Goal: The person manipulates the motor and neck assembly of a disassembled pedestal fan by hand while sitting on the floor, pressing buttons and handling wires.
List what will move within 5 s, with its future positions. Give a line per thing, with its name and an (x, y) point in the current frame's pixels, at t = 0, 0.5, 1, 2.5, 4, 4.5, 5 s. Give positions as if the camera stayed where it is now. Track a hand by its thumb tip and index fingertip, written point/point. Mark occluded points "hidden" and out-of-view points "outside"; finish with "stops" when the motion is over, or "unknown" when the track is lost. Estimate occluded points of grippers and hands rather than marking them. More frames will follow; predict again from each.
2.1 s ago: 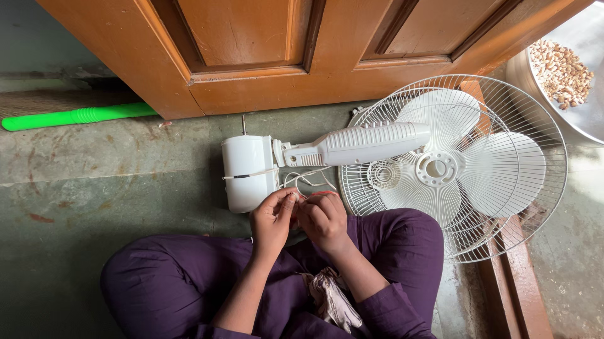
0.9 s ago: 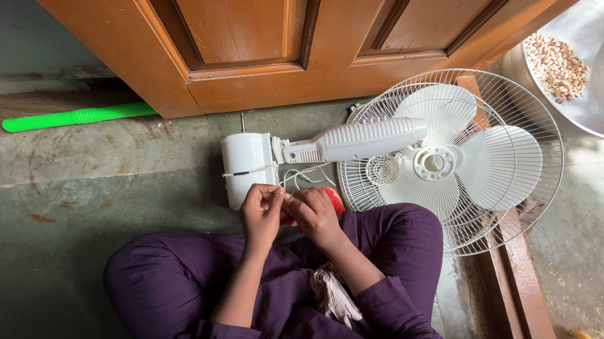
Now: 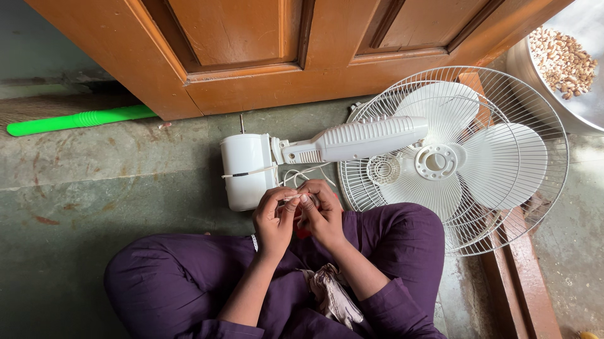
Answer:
red and white cloth: (301, 222) (332, 206) (303, 226) (306, 228) (308, 209) stops
left hand: (296, 198)/(294, 193) (293, 198)/(293, 196) (291, 197)/(291, 195) (271, 190)/(287, 189) (297, 179)/(293, 179) (295, 177)/(298, 173) (298, 181)/(297, 175)
right hand: (301, 197)/(302, 194) (300, 200)/(303, 193) (296, 202)/(290, 197) (301, 199)/(292, 200) (321, 170)/(324, 170) (304, 182)/(301, 180) (304, 180)/(302, 177)

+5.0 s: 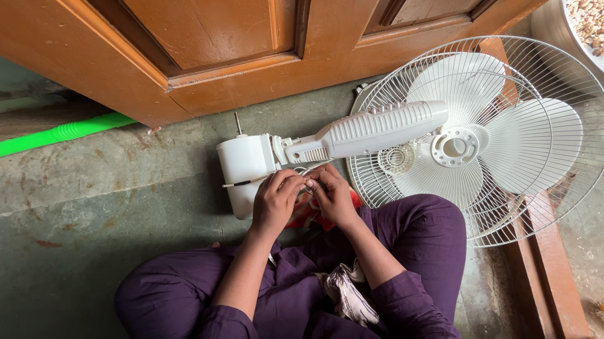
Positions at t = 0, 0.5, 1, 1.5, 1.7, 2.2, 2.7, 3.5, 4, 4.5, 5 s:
left hand: (302, 185)/(300, 179) (302, 189)/(298, 188) (302, 191)/(298, 191) (299, 189)/(296, 183) (298, 190)/(297, 183) (296, 191)/(295, 185) (298, 191)/(296, 183) (279, 181)/(249, 153) (281, 193)/(242, 150) (292, 216)/(244, 181) (291, 216)/(255, 182)
right hand: (309, 182)/(307, 179) (310, 188)/(307, 183) (309, 189)/(309, 184) (304, 192)/(304, 186) (304, 193)/(306, 188) (303, 193)/(302, 191) (303, 194)/(298, 194) (310, 169)/(312, 168) (320, 163)/(320, 162) (319, 155)/(319, 154) (310, 162)/(312, 159)

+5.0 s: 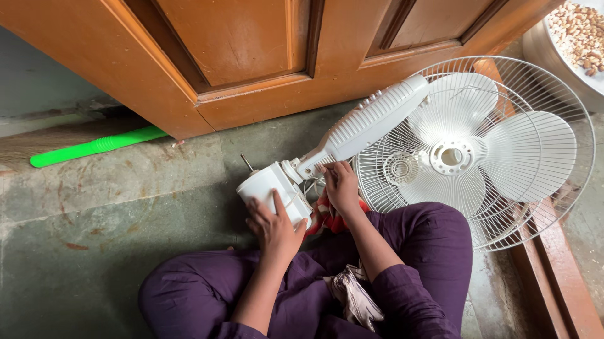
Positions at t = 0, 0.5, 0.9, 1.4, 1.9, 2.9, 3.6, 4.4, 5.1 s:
left hand: (305, 221)/(272, 189) (317, 203)/(312, 179) (315, 205)/(303, 180) stops

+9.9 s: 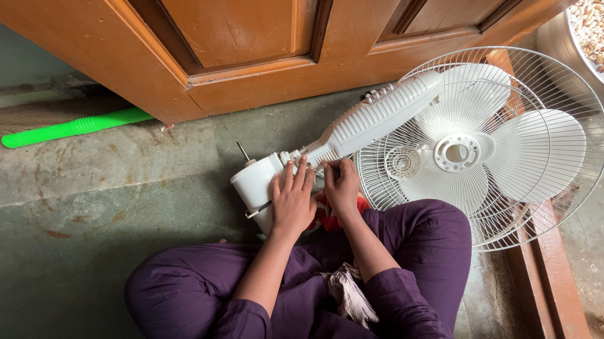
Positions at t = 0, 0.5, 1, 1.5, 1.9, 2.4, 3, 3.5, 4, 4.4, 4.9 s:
red and white cloth: (328, 217) (326, 214) (326, 214) (327, 218) (335, 212) (339, 208) (342, 203) (339, 207) (335, 207) (329, 208) (328, 214)
right hand: (326, 164)/(331, 168) (323, 163)/(327, 163) (322, 167)/(321, 161) (327, 175)/(323, 167) (339, 178)/(341, 173) (340, 166)/(346, 160) (360, 153)/(363, 149) (346, 159)/(346, 155) (338, 159)/(339, 153) (332, 161)/(330, 154) (323, 172)/(317, 167)

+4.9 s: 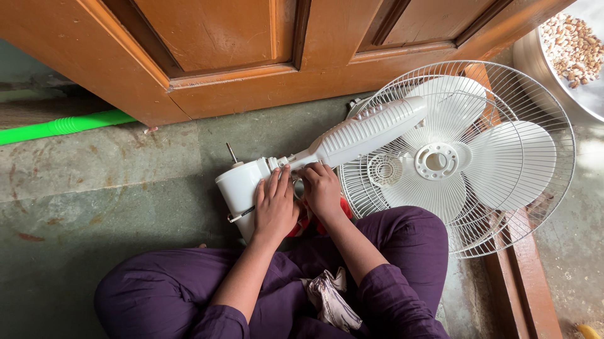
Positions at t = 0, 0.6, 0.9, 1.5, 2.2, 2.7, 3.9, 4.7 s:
left hand: (293, 204)/(287, 178) (294, 202)/(287, 177) (294, 200)/(281, 173) (291, 196)/(279, 167) (287, 193)/(276, 167) (290, 195)/(275, 169) (289, 194)/(288, 189) (289, 194)/(280, 176)
right hand: (305, 177)/(299, 173) (306, 184)/(303, 179) (309, 169)/(310, 163) (296, 170)/(295, 165) (291, 182)/(287, 175) (294, 192)/(290, 183) (294, 193)/(294, 188) (294, 178)/(299, 174)

